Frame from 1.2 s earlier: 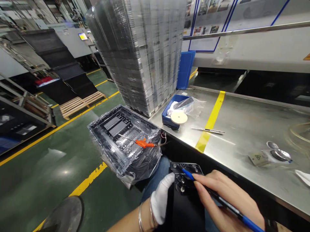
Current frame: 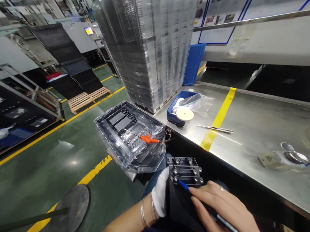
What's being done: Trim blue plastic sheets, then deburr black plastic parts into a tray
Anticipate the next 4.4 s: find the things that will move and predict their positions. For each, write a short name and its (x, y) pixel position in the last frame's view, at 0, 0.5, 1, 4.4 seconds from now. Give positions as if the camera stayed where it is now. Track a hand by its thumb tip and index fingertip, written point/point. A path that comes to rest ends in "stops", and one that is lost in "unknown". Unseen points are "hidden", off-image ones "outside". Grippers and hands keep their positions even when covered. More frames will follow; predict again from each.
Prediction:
blue pen: (206, 208) (217, 209) (229, 210) (151, 218)

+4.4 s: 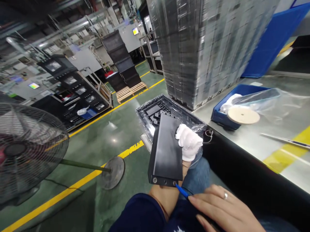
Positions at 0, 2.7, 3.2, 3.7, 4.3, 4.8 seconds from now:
black plastic housing: hidden hidden outside outside (226, 176) (225, 173)
slim metal knife: (288, 142) (288, 142) (288, 142) (288, 142) (292, 139) outside

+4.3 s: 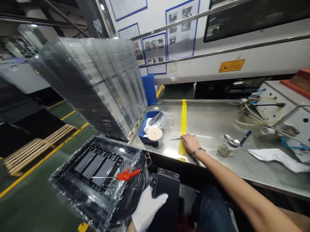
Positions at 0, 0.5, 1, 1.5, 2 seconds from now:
black plastic housing: (166, 200) (162, 200) (159, 191) (154, 190) (147, 187)
slim metal knife: (181, 138) (197, 154) (179, 193) (189, 225) (191, 216)
left hand: (166, 195)/(164, 184) (150, 174)/(157, 180) (153, 188)/(150, 178) (139, 178)/(145, 176) (133, 178)/(141, 176)
right hand: (181, 140)/(180, 139) (198, 159)/(196, 160) (190, 201)/(183, 194) outside outside/(185, 226)

